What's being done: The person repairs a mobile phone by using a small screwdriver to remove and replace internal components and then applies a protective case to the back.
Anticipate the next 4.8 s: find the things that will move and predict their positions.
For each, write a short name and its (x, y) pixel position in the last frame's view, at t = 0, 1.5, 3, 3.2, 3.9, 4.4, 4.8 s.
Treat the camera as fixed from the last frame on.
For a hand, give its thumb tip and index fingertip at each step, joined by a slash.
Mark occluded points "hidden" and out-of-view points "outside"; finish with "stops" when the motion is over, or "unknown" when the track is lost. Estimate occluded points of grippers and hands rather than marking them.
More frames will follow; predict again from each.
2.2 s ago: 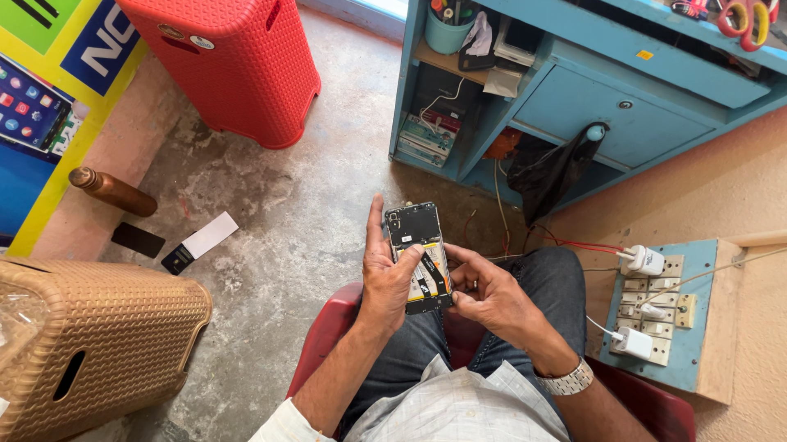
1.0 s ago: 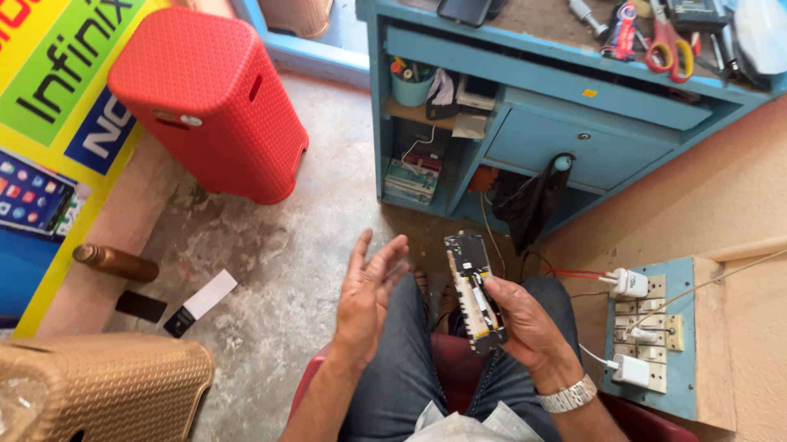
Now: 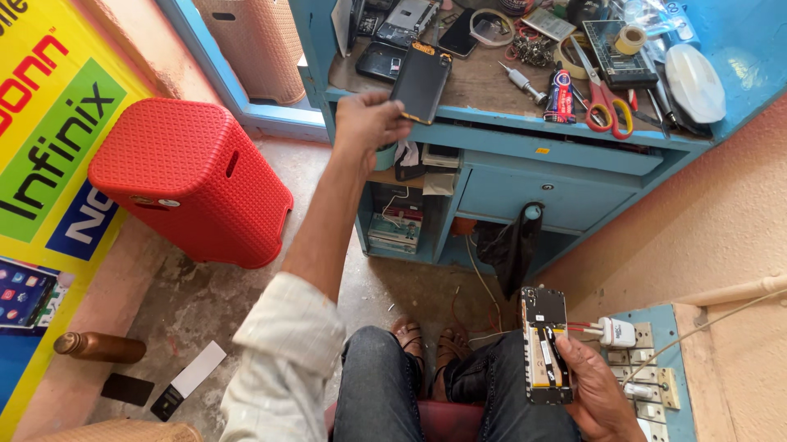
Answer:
smartphone with gold-printed screen film: (546, 345) (491, 388) (480, 414) (484, 422) (492, 427) (479, 425) (480, 415)
black phone back cover: (421, 83) (458, 387) (479, 416) (482, 424) (490, 434) (477, 433) (478, 422)
left hand: (401, 105)/(399, 101) (459, 421)/(454, 368) (451, 385)/(459, 368) (455, 394)/(468, 383) (473, 428)/(472, 411) (466, 431)/(467, 409) (460, 435)/(451, 413)
right hand: (563, 341)/(540, 341) (491, 391)/(494, 387) (492, 412)/(486, 400) (499, 419)/(485, 399) (522, 417)/(512, 396) (485, 433)/(479, 407) (511, 414)/(496, 393)

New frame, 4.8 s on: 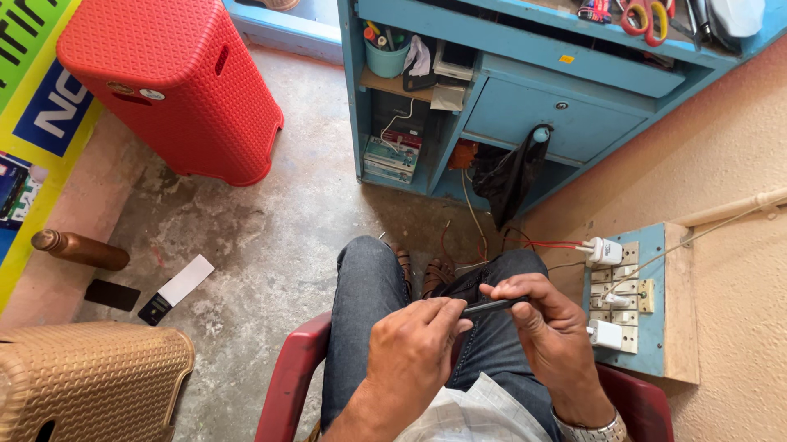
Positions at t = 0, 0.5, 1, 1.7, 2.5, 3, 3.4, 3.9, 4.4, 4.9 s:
smartphone with gold-printed screen film: (488, 308) (480, 309) (470, 315) (470, 319) (448, 313) (464, 326) (443, 322) (425, 333) stops
black phone back cover: (488, 311) (480, 311) (470, 318) (470, 322) (448, 316) (464, 329) (444, 326) (425, 335) stops
left hand: (468, 323)/(461, 304) (447, 326)/(440, 300) (432, 339)/(432, 307) (435, 341)/(434, 315) (442, 329)/(434, 289) (452, 343)/(449, 321) (433, 332)/(438, 310) (413, 341)/(416, 323) (410, 341)/(415, 324) (405, 343)/(404, 325)
right hand: (517, 309)/(503, 292) (507, 314)/(502, 300) (512, 313)/(503, 300) (503, 312)/(498, 302) (474, 324)/(471, 302) (482, 334)/(473, 313) (460, 329)/(452, 311) (427, 338)/(425, 323) (429, 340)/(423, 321) (438, 336)/(431, 321)

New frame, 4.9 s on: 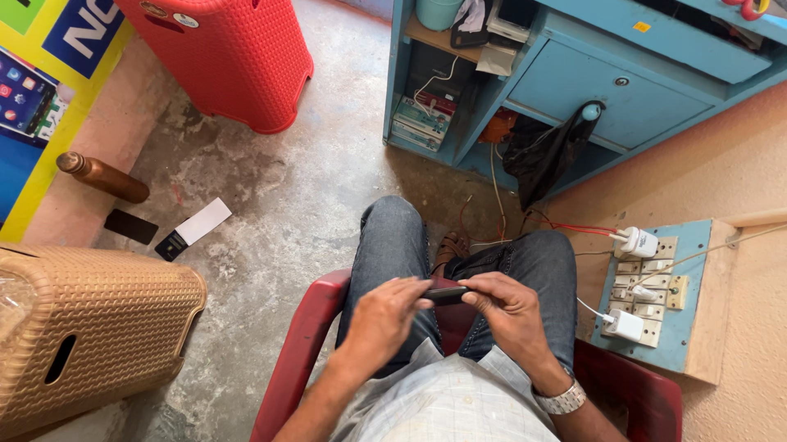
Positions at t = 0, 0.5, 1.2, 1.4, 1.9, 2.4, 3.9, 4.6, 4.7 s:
smartphone with gold-printed screen film: (445, 295) (436, 297) (411, 296) (409, 298) (406, 299) (436, 294) (435, 304) stops
black phone back cover: (445, 298) (436, 298) (411, 298) (409, 300) (406, 301) (437, 304) (435, 311) (439, 318) (442, 317)
left hand: (430, 303)/(430, 285) (425, 302)/(425, 292) (390, 303)/(392, 289) (391, 304)/(391, 289) (387, 307)/(390, 289) (396, 313)/(397, 293) (410, 333)/(412, 303) (416, 342)/(416, 310) (417, 344)/(417, 312)
right hand: (462, 301)/(457, 286) (447, 296)/(445, 286) (430, 295)/(428, 284) (428, 297)/(426, 286) (426, 302)/(425, 286) (473, 316)/(468, 291) (490, 320)/(483, 287) (490, 318)/(482, 297) (491, 317)/(481, 297)

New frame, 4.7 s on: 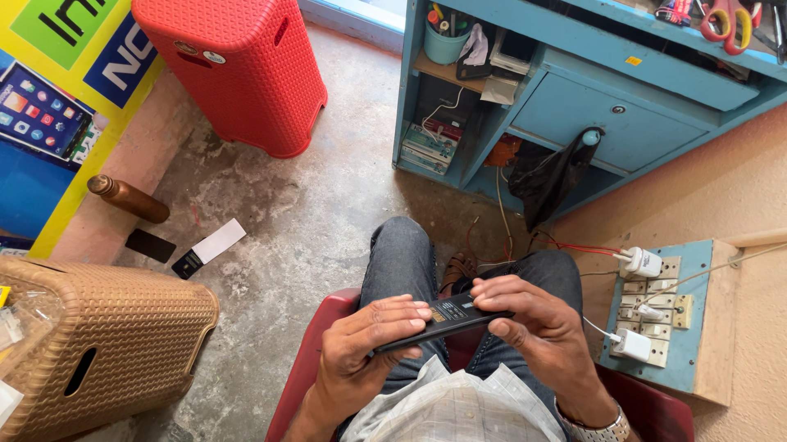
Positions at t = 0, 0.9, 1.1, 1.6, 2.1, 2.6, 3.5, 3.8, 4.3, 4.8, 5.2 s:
smartphone with gold-printed screen film: (445, 320) (440, 327) (437, 323) (458, 310) (435, 304) (427, 308) (416, 311) (431, 305) (445, 303) (453, 301) (475, 300)
black phone back cover: (446, 330) (441, 336) (438, 330) (459, 325) (437, 311) (427, 311) (416, 315) (432, 310) hidden hidden hidden
left hand: (423, 356)/(423, 324) (416, 362)/(416, 330) (423, 354)/(421, 323) (441, 342)/(436, 308) (427, 322)/(424, 299) (420, 311)/(419, 298) (404, 318)/(410, 301) (413, 301)/(422, 282) (422, 274)/(426, 262) (437, 273)/(437, 255) (467, 274)/(458, 244)
right hand: (493, 331)/(483, 313) (486, 339)/(480, 314) (486, 330)/(480, 313) (502, 298)/(488, 286) (454, 314)/(445, 299) (438, 309)/(430, 299) (440, 316)/(428, 299) (446, 304)/(431, 293) (478, 288)/(434, 299) (464, 301)/(451, 289) (489, 292)/(461, 287)

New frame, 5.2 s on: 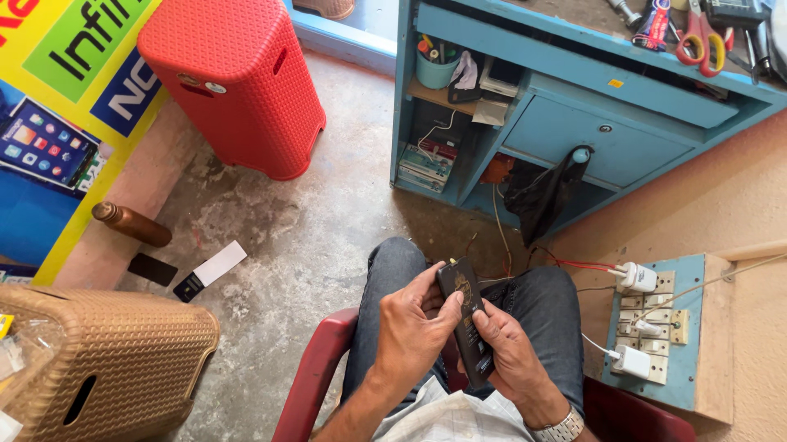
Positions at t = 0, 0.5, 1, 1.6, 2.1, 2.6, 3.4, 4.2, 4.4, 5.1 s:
smartphone with gold-printed screen film: (467, 320) (474, 311) (485, 319) (555, 292) (545, 315) (548, 308) (566, 309) (548, 308) (546, 308) (536, 311)
black phone back cover: hidden hidden (483, 320) (551, 292) hidden hidden (559, 309) hidden hidden hidden
small SIM card tray: hidden hidden hidden outside hidden hidden (579, 257) (536, 270) (530, 270) (524, 275)
left hand: (458, 295)/(449, 266) (459, 289)/(456, 262) (493, 304)/(463, 261) (464, 153)/(455, 135) outside outside (546, 257)/(533, 249) (512, 259)/(501, 255) (507, 259)/(498, 250) (505, 263)/(506, 253)
right hand: (482, 312)/(455, 307) (483, 315)/(470, 302) (503, 313)/(480, 326) (573, 290)/(544, 280) (559, 317)/(544, 306) (563, 311)/(545, 300) (590, 307)/(558, 308) (556, 313)/(567, 275) (552, 313)/(575, 271) (541, 314)/(564, 272)

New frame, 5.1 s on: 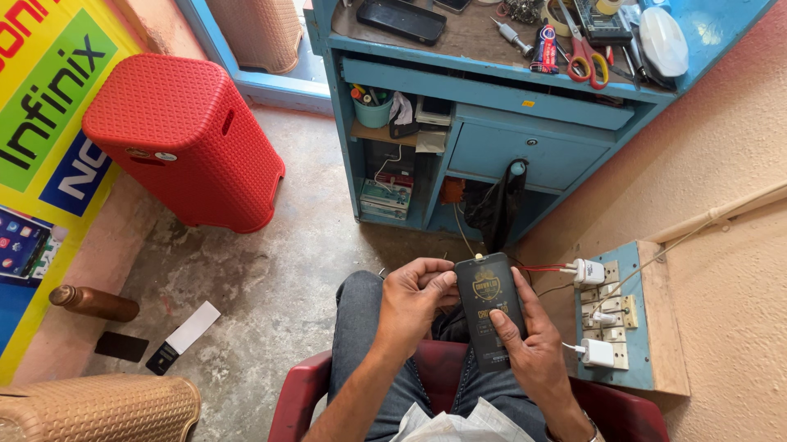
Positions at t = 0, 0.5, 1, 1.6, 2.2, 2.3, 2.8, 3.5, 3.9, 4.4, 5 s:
smartphone with gold-printed screen film: (492, 313) (492, 320) (488, 319) (480, 322) (483, 324) (483, 323) (481, 323) (474, 324) (473, 324) (470, 334) (445, 310)
small SIM card tray: (460, 282) (456, 285) (449, 287) (441, 296) hidden hidden hidden hidden hidden hidden hidden
left hand: (453, 273)/(455, 263) (448, 284)/(463, 262) (443, 285)/(451, 278) (437, 286)/(442, 287) (439, 288)/(445, 286) (440, 287)/(445, 286) (437, 287)/(442, 289) (431, 290)/(434, 295) (431, 290)/(441, 287) (436, 298)/(445, 274) (411, 283)/(421, 265)
right hand: (495, 315)/(512, 272) (501, 316)/(500, 273) (495, 319)/(502, 275) (486, 324)/(496, 281) (488, 325)/(498, 281) (489, 323)/(500, 279) (487, 325)/(499, 281) (481, 327)/(494, 282) (479, 327)/(489, 283) (480, 329)/(479, 288) (462, 328)/(470, 296)

